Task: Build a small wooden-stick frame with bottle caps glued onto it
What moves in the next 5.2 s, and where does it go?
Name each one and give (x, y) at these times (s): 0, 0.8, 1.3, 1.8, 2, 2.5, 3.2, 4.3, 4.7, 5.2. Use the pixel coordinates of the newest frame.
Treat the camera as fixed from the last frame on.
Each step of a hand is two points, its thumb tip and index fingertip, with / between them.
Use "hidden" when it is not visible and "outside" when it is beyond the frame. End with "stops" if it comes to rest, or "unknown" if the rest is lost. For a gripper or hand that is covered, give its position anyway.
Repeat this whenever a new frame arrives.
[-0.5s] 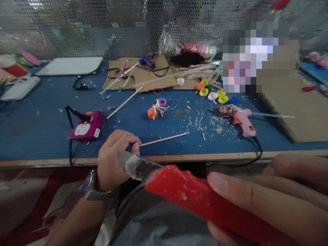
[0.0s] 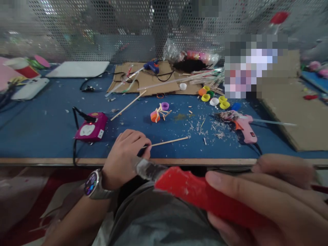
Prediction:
red utility knife: (205, 195) (217, 124) (207, 129) (208, 123) (208, 120) (209, 122) (207, 127) (201, 134) stops
thin wooden stick: (167, 142) (165, 135) (167, 132) (175, 143) (175, 139) (170, 133) (174, 134) (169, 142) (170, 140) (176, 141)
left hand: (148, 147)/(151, 147) (144, 139)/(145, 142) (145, 137)/(147, 140) (156, 144)/(158, 148) (153, 140)/(156, 143) (150, 137)/(156, 137) (147, 138)/(152, 136) (155, 143)/(157, 143) (155, 142)/(157, 142) (165, 145)/(171, 144)
right hand: (211, 204)/(213, 174) (232, 129)/(215, 121) (213, 133)/(207, 124) unknown

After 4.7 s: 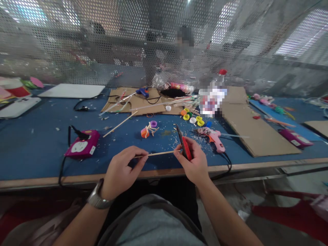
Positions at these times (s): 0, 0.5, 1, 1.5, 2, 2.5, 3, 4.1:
red utility knife: (184, 145) (184, 146) (180, 170) (189, 164) (193, 159) (200, 158) (175, 169) (165, 166)
thin wooden stick: (159, 154) (164, 155) (164, 153) (160, 155) (171, 162) (171, 161) (165, 152) (166, 153)
left hand: (145, 156)/(147, 156) (154, 158)/(160, 157) (157, 160)/(161, 153) (150, 157)/(151, 158) (160, 161)/(161, 163) (152, 161)/(155, 159) (148, 162)/(151, 157) (154, 177)/(154, 156)
right hand: (175, 151)/(179, 139) (178, 150)/(180, 137) (180, 176)/(172, 159) (184, 167)/(183, 152) (184, 160)/(184, 157) (191, 159)/(192, 156) (179, 178)/(172, 162) (174, 185)/(163, 160)

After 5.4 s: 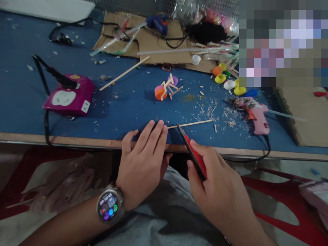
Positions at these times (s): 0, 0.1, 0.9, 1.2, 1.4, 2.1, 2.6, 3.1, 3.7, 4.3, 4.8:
red utility knife: (194, 153) (194, 153) (185, 143) (184, 143) (185, 143) (183, 142) stops
left hand: (169, 150)/(168, 128) (169, 150)/(168, 128) (168, 150)/(168, 129) (168, 151)/(169, 129) (168, 151)/(170, 129) (162, 154)/(154, 127) (171, 157)/(168, 131) (175, 155)/(174, 130) (177, 153)/(173, 128) (174, 148)/(173, 123) (176, 147)/(173, 123)
right hand: (193, 161)/(188, 144) (192, 161)/(187, 144) (190, 160)/(185, 132) stops

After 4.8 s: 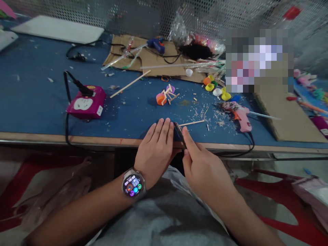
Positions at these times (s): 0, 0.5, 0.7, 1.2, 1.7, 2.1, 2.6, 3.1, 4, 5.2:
right hand: (189, 154)/(183, 130) (188, 155)/(183, 131) (187, 155)/(182, 131) (186, 156)/(182, 131) (184, 156)/(181, 130) (185, 156)/(181, 129) (186, 157)/(182, 131) (186, 159)/(182, 132) (185, 157)/(181, 131) (188, 164)/(184, 136)

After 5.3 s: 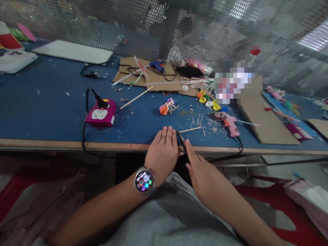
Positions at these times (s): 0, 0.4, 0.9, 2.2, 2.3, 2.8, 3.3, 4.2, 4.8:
red utility knife: (184, 147) (184, 144) (181, 143) (182, 142) (181, 142) (181, 141) (182, 143) (194, 144) (230, 145)
left hand: (179, 149)/(174, 130) (178, 149)/(174, 130) (178, 148)/(174, 130) (178, 149)/(174, 130) (178, 148)/(174, 130) (177, 148)/(174, 129) (180, 149)/(174, 129) (174, 139)/(174, 132) (175, 134)/(173, 134)
right hand: (189, 164)/(184, 140) (188, 160)/(184, 139) (189, 163)/(183, 140) (189, 161)/(184, 139) (188, 159)/(183, 137) (187, 157)/(183, 137) (190, 163)/(184, 141) (194, 157)/(190, 134) (206, 154)/(209, 150)

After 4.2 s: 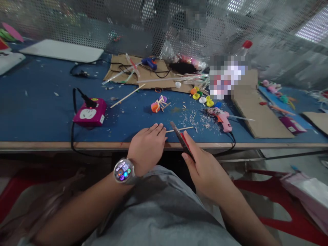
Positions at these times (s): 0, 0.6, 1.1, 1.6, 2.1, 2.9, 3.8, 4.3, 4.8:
red utility knife: (183, 141) (213, 142) (209, 130) (202, 128) (195, 125) (201, 130) stops
thin wooden stick: (176, 130) (181, 129) (172, 117) (164, 135) (178, 159) (178, 149) (176, 151) (177, 152) (186, 169)
left hand: (165, 138)/(166, 130) (165, 132)/(163, 132) (156, 122)/(156, 123) (154, 130)/(154, 130) (168, 142)/(159, 144) (177, 153)/(177, 159) (171, 153)/(171, 158) (173, 153)/(172, 158) (181, 168)/(175, 175)
right hand: (184, 154)/(181, 132) (194, 151)/(198, 147) (198, 133)/(197, 125) unknown

